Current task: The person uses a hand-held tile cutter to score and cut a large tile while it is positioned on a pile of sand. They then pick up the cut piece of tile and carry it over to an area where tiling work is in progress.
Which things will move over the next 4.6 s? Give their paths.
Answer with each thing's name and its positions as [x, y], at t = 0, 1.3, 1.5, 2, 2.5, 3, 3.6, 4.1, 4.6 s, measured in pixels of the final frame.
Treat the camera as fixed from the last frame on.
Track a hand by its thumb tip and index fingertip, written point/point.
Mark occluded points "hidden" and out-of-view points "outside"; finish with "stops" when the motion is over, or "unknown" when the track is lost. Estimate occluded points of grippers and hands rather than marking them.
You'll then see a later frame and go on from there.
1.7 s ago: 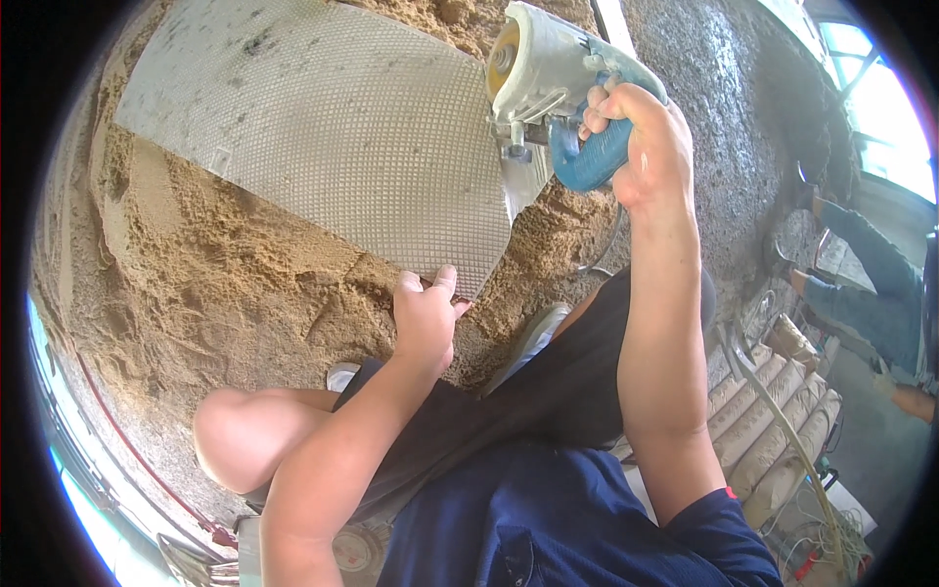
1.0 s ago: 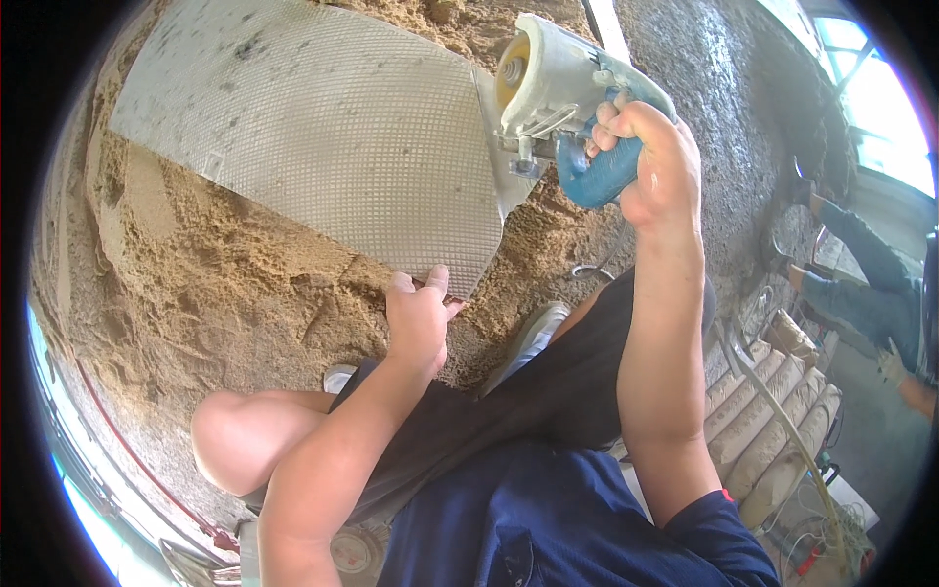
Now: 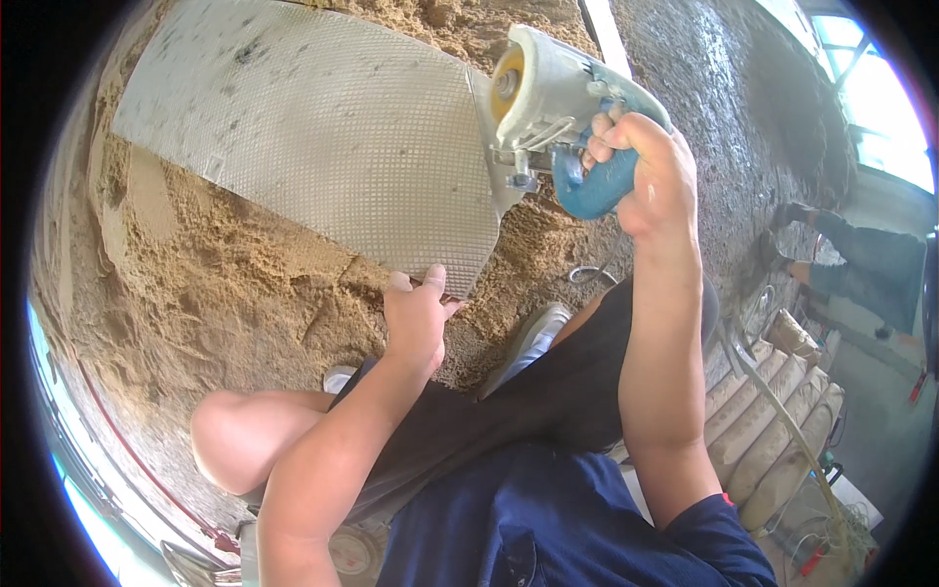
hand-held tile cutter with blue handle: [574, 116] [596, 146] [584, 146] [592, 149] [585, 147] [575, 139] [592, 131] [583, 128] [571, 116]
right hand: [617, 130]/[601, 107] [636, 166]/[617, 131] [625, 166]/[606, 131] [632, 167]/[612, 132] [626, 165]/[608, 132] [614, 157]/[597, 124] [627, 149]/[610, 111] [627, 141]/[606, 112] [614, 130]/[592, 99]

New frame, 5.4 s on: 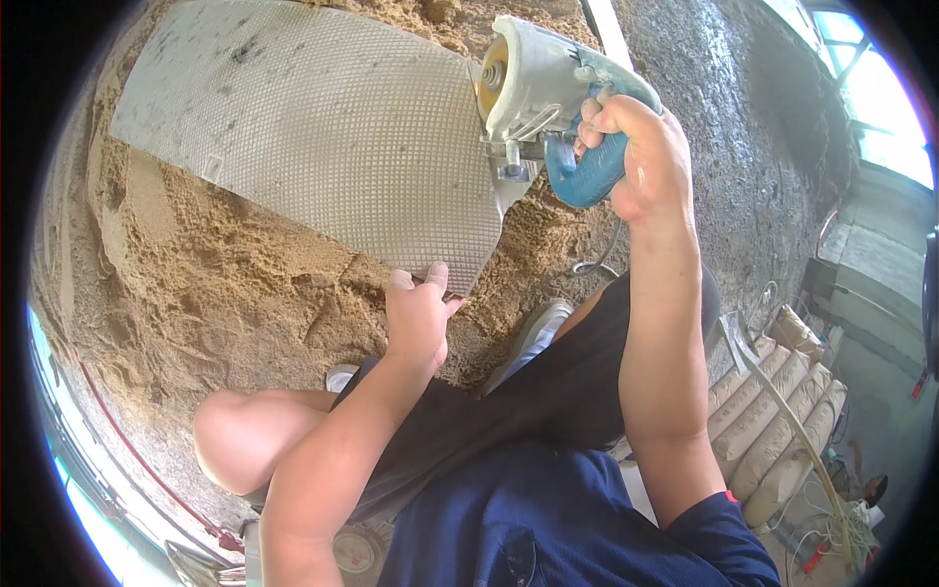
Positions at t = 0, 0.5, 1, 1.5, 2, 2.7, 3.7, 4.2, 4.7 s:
hand-held tile cutter with blue handle: [563, 106] [615, 128] [729, 210] [672, 280] [679, 234] [601, 90] [582, 69] stops
left hand: [438, 264]/[432, 265] [439, 264]/[430, 261] [470, 271]/[457, 226] [490, 182]/[474, 94] [575, 278]/[565, 237] [569, 184]/[557, 207] [575, 163]/[562, 168] [575, 170]/[564, 171] [576, 167]/[567, 175]
right hand: [606, 117]/[585, 86] [670, 152]/[651, 118] [769, 235]/[760, 233] [706, 300]/[700, 290] [719, 266]/[715, 266] [664, 128]/[657, 110] [647, 78]/[633, 66] [646, 82]/[628, 71] [646, 84]/[625, 74]

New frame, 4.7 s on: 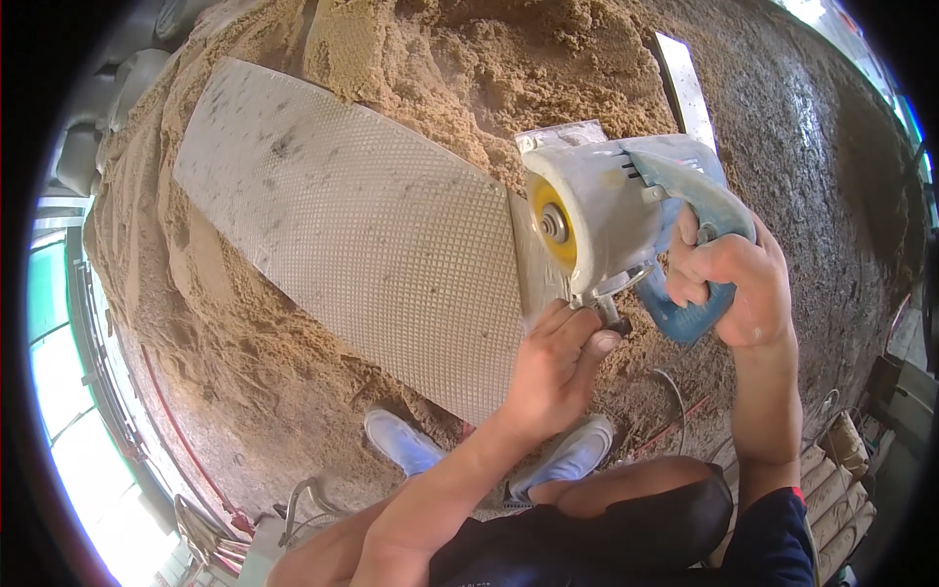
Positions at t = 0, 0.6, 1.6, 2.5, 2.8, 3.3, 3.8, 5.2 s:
hand-held tile cutter with blue handle: [629, 222] [639, 221] [626, 202] [622, 203] [621, 201] [617, 200] [614, 202] [628, 217]
left hand: [610, 333]/[600, 337] [620, 338]/[610, 335] [599, 311]/[590, 307] [600, 310]/[589, 309] [594, 303]/[583, 304] [588, 302]/[576, 303] [584, 303]/[572, 306] [598, 321]/[589, 321]
right hand: [703, 255]/[682, 231] [713, 258]/[689, 234] [698, 228]/[679, 204] [697, 218]/[683, 201] [696, 213]/[680, 200] [690, 209]/[666, 185] [686, 210]/[669, 195] [705, 233]/[688, 217]

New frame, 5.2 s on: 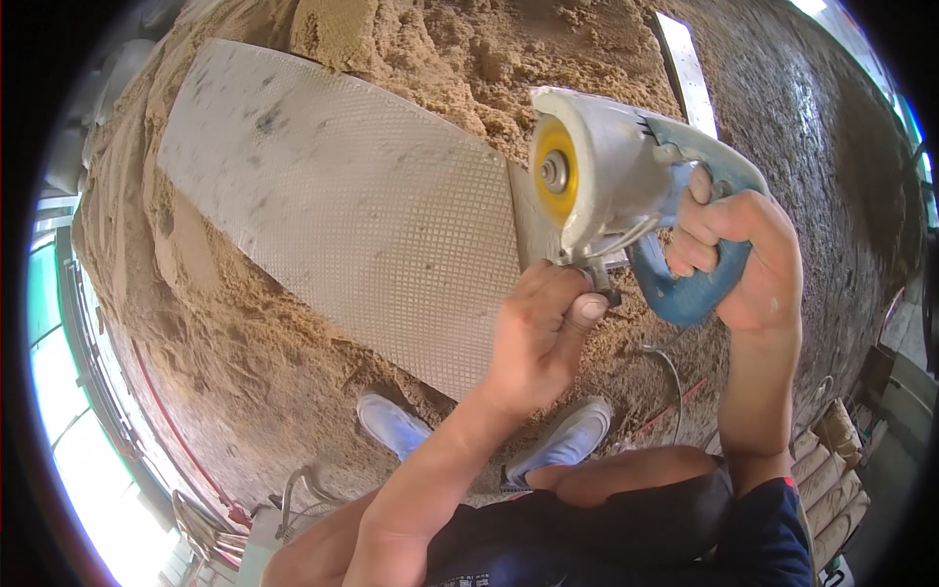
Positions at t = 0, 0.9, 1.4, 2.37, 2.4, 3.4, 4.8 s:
hand-held tile cutter with blue handle: [637, 191] [652, 199] [653, 203] [658, 216] [657, 216] [627, 202] [638, 204]
left hand: [603, 300]/[594, 300] [615, 308]/[604, 302] [616, 313]/[605, 307] [621, 324]/[612, 319] [623, 325]/[613, 319] [599, 312]/[587, 313] [604, 312]/[591, 314]
right hand: [718, 209]/[701, 193] [733, 221]/[711, 199] [732, 225]/[709, 204] [739, 241]/[705, 208] [740, 243]/[712, 212] [713, 217]/[685, 195] [722, 225]/[696, 200]

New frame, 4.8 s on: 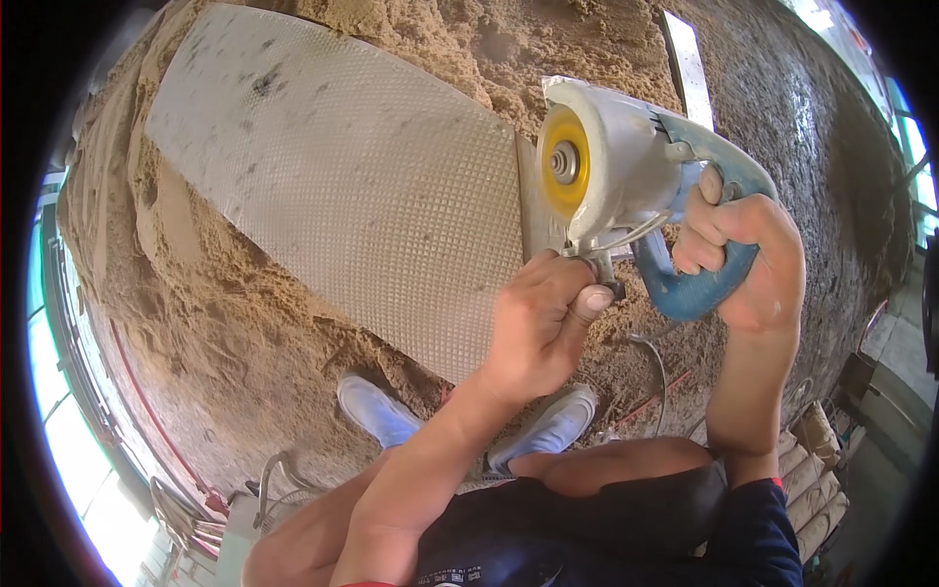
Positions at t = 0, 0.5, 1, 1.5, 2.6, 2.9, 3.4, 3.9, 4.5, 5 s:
hand-held tile cutter with blue handle: [646, 185] [632, 184] [629, 186] [626, 176] [632, 195] [639, 197] [632, 214] [629, 218] [630, 225] [633, 234]
left hand: [605, 292]/[590, 295] [597, 292]/[581, 296] [596, 296]/[581, 299] [594, 282]/[576, 289] [595, 306]/[581, 309] [598, 305]/[581, 308] [595, 317]/[577, 322] [592, 321]/[577, 328] [594, 332]/[578, 336] [598, 340]/[581, 344]
right hand: [729, 210]/[703, 185] [718, 206]/[692, 181] [718, 205]/[690, 183] [710, 191]/[688, 173] [713, 221]/[694, 196] [718, 229]/[701, 203] [707, 243]/[691, 215] [705, 246]/[688, 221] [706, 258]/[686, 227] [705, 269]/[689, 241]

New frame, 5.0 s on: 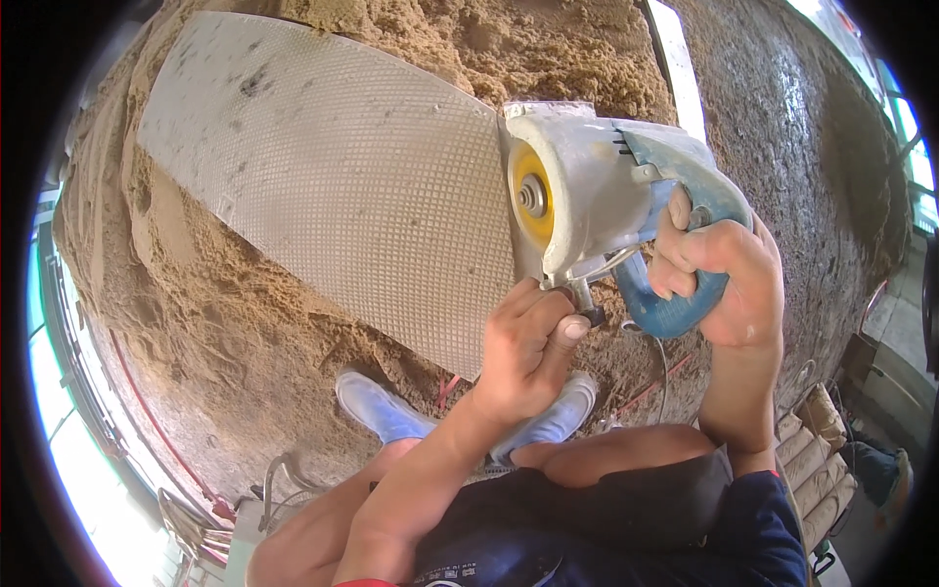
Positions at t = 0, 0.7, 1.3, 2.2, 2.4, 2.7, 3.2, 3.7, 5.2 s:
hand-held tile cutter with blue handle: [619, 208] [623, 198] [634, 189] [639, 202] [619, 208] [652, 205] [638, 213] [626, 219] [650, 223]
left hand: [590, 320]/[573, 325] [590, 304]/[571, 317] [599, 295]/[582, 304] [601, 309]/[586, 320] [587, 316]/[571, 328] [606, 310]/[589, 321] [601, 317]/[582, 326] [592, 323]/[574, 337] [612, 326]/[591, 335]
right hand: [694, 239]/[676, 212] [696, 226]/[679, 200] [713, 215]/[689, 190] [716, 240]/[695, 211] [693, 242]/[676, 215] [718, 246]/[704, 220] [711, 253]/[693, 227] [699, 258]/[679, 227] [718, 269]/[703, 240]

